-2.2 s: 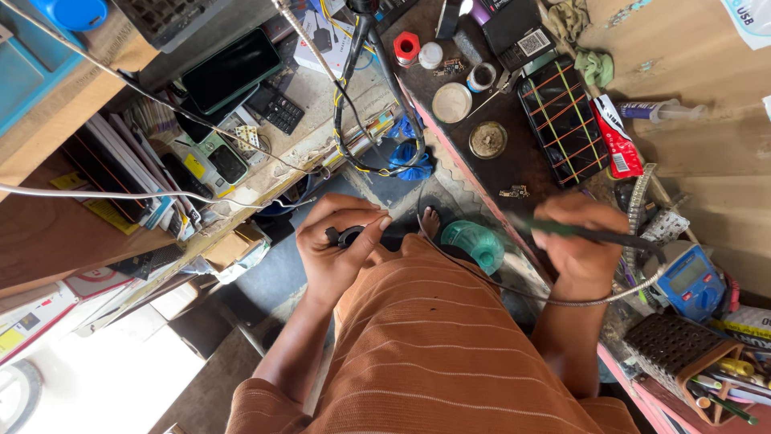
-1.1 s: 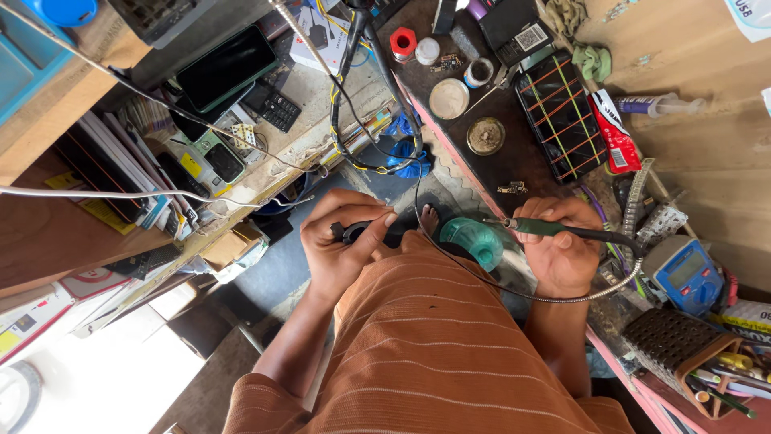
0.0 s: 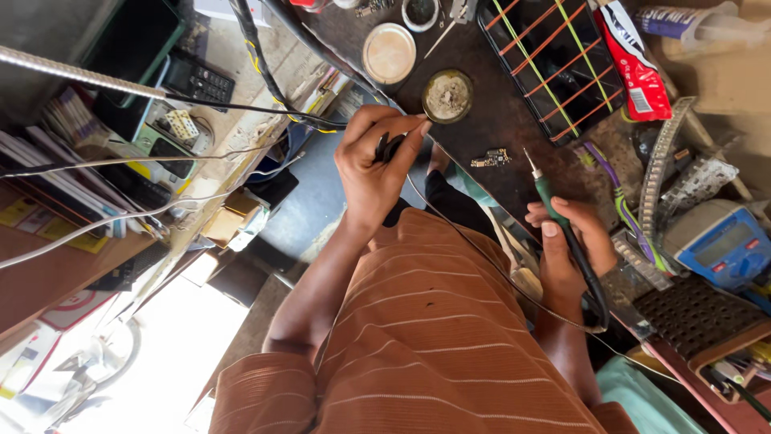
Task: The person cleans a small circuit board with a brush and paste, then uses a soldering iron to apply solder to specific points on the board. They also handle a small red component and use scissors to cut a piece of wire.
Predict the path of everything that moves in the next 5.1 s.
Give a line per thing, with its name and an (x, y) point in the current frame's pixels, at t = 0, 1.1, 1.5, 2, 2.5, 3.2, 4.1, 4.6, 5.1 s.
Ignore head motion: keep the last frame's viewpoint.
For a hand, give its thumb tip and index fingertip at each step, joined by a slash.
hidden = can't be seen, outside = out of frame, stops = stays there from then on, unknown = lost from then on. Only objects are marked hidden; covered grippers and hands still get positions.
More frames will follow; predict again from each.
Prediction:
green-handled soldering iron: (555, 212) (541, 218) (538, 220) (536, 220) (537, 220) (541, 223) (558, 202) (549, 232) (542, 235)
black tweezers: (382, 146) (408, 122) (411, 118) (412, 115) (414, 114) (401, 182) (442, 223) (448, 230) (463, 236)
small spool of red wire: (395, 147) hidden hidden hidden hidden (414, 189) hidden hidden hidden
left hand: (424, 127)/(419, 117) (408, 124)/(409, 102) (410, 119)/(413, 101) (409, 119)/(411, 98) (413, 118)/(414, 99) (453, 182)/(452, 172) (477, 205)/(472, 195) (482, 199)/(476, 186) (482, 194)/(481, 183)
right hand: (549, 223)/(557, 202) (531, 223)/(540, 206) (527, 226)/(536, 208) (526, 226)/(534, 208) (526, 228)/(534, 209) (529, 224)/(536, 206) (545, 222)/(551, 187) (542, 241)/(556, 220) (535, 239)/(542, 226)

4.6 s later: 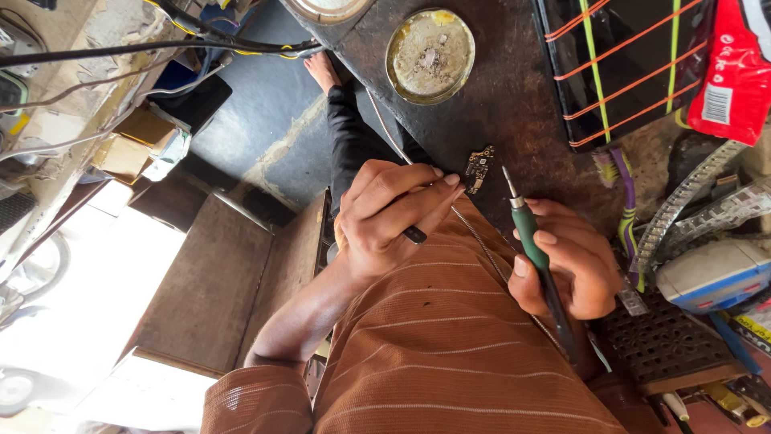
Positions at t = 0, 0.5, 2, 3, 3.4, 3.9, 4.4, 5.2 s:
green-handled soldering iron: (532, 245) (523, 248) (520, 245) (552, 225) (531, 223) (538, 221) (541, 209) (539, 192)
black tweezers: (412, 233) (430, 245) (441, 245) (438, 241) (429, 233) (429, 225) (414, 206) (355, 154)
left hand: (459, 192)/(455, 182) (459, 186)/(462, 182) (459, 185)/(463, 180) (461, 189)/(462, 178) (459, 190)/(458, 178) (466, 190)/(456, 170) (440, 200)/(454, 156) (396, 179)/(418, 123)
right hand: (522, 251)/(545, 234) (514, 249)/(526, 239) (508, 249)/(518, 238) (506, 242)/(506, 229) (483, 229)/(488, 217) (484, 221)/(497, 214) (489, 206)/(499, 204) (495, 192)/(504, 186)

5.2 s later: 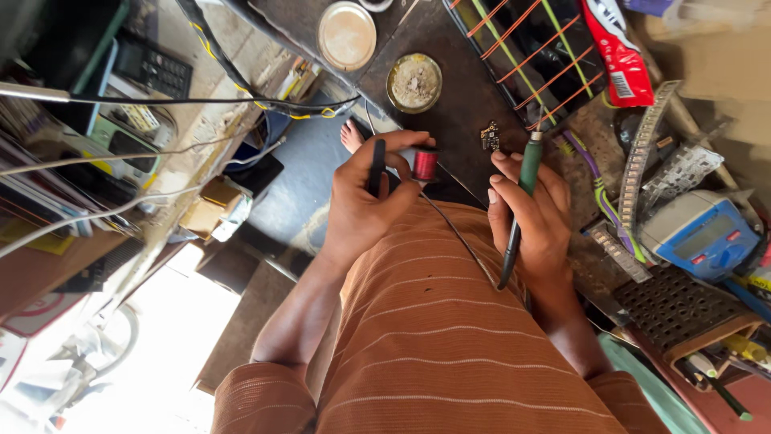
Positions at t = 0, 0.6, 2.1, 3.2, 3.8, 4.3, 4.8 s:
green-handled soldering iron: (526, 181) (523, 171) (556, 199) (537, 200) (521, 200) (546, 190) (556, 205)
black tweezers: (376, 168) (362, 145) (368, 156) (407, 141) (412, 131) (405, 182) (405, 162)
small circuit board: (490, 136) (491, 138) (534, 161) hidden (556, 191) stops
small spool of red wire: (424, 165) (409, 172) (408, 159) (456, 162) (458, 149) (445, 178) (430, 197)
left hand: (410, 185)/(420, 138) (393, 179)/(407, 114) (390, 161)/(396, 144) (441, 165)/(445, 149) (443, 151)/(449, 133) (432, 173)/(443, 164) (416, 196)/(429, 187)
right hand: (492, 188)/(496, 178) (493, 182)/(494, 172) (518, 204)/(526, 195) (483, 187)/(500, 203) (474, 192)/(491, 207) (493, 184)/(512, 201) (497, 188)/(525, 213)

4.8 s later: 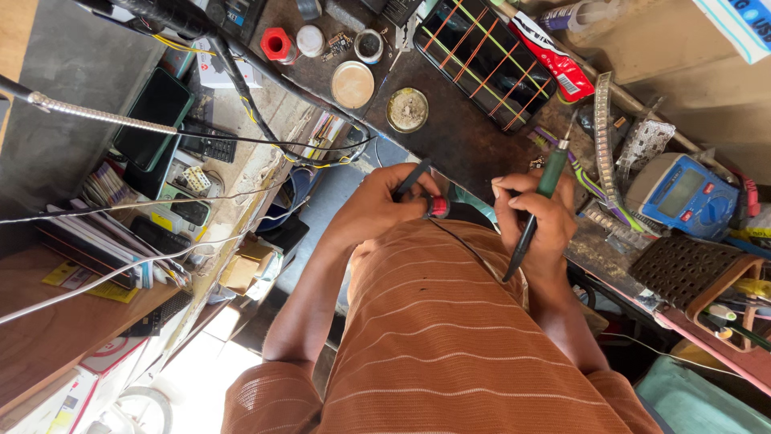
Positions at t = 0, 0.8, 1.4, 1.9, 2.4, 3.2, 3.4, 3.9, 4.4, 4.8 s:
green-handled soldering iron: (546, 188) (540, 191) (514, 188) (504, 203) (525, 201) (530, 199) (528, 184) (573, 190) (580, 199) (578, 202)
black tweezers: (411, 180) (414, 181) (413, 198) (412, 200) (418, 183) (424, 183) (417, 182) (384, 168) (407, 169) (417, 163)
small spool of red wire: (437, 206) (441, 177) (442, 186) (443, 181) (448, 183) (450, 188) (443, 187) (402, 157) (424, 148) (435, 141)
left hand: (425, 207)/(435, 198) (428, 182)/(435, 160) (430, 194)/(438, 171) (431, 185)/(438, 166) (431, 183)/(441, 163) (434, 193)/(450, 153) (437, 190)/(450, 159) (399, 164)/(398, 137) (418, 162)/(420, 137) (422, 151)/(426, 138)
right hand: (493, 186)/(519, 199) (489, 203)/(513, 203) (463, 192)/(483, 200) (460, 205)/(480, 214) (475, 204)/(499, 215) (480, 201)/(504, 210) (478, 193)/(499, 196) (530, 194)/(543, 198) (538, 200)/(549, 205) (536, 203)/(549, 206)

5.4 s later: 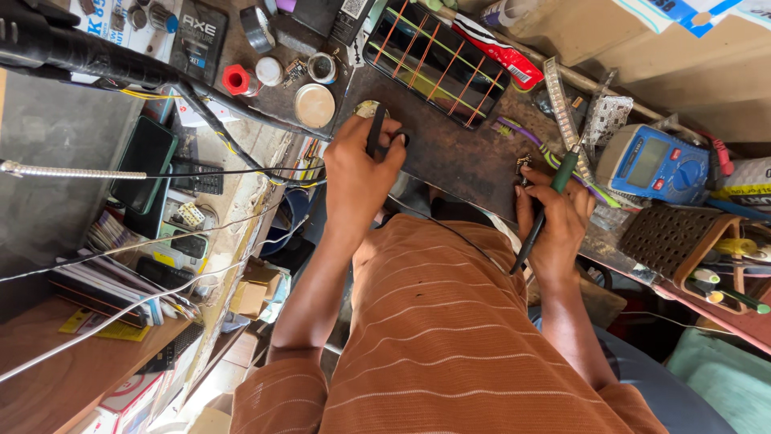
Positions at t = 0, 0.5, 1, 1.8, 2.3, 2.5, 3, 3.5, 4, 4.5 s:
green-handled soldering iron: (560, 181) (561, 184) (595, 212) outside outside outside hidden hidden hidden hidden
black tweezers: (375, 130) (371, 127) (315, 201) (298, 249) (293, 252) (295, 236) (266, 229) (368, 340) (439, 417) (441, 429)
left hand: (398, 140)/(394, 125) (399, 136)/(396, 122) (340, 183)/(343, 183) (300, 236)/(315, 231) (293, 239)/(309, 235) (296, 226)/(308, 228) (261, 229)/(276, 210) (331, 333)/(338, 320) outside outside
right hand: (518, 189)/(530, 193) (519, 192)/(530, 195) (551, 234)/(578, 222) outside outside outside (285, 210)/(276, 206) (298, 318)/(292, 317) (334, 326)/(331, 321) (370, 360)/(367, 352)

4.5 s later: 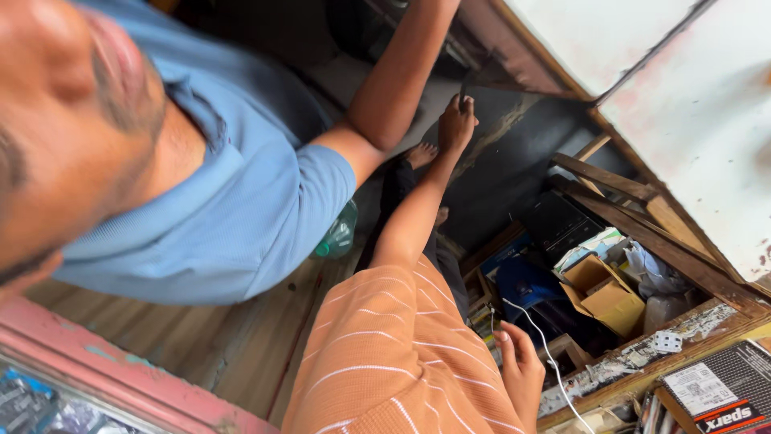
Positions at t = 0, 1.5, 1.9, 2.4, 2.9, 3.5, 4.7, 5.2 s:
black tweezers: (463, 96) hidden hidden hidden (487, 350) hidden outside outside
yellow-handled scissors: hidden hidden (490, 136) (518, 302) (481, 373) (402, 421) (380, 404) (380, 402)
left hand: (488, 52)/(487, 66) outside (528, 120)/(522, 105) (494, 324)/(503, 305) (463, 350)/(468, 360) outside outside outside
right hand: (501, 315)/(500, 303) outside (509, 218)/(511, 206) (506, 313)/(521, 300) (474, 346)/(489, 368) (420, 410)/(412, 420) (389, 410)/(393, 395) (388, 409)/(393, 393)

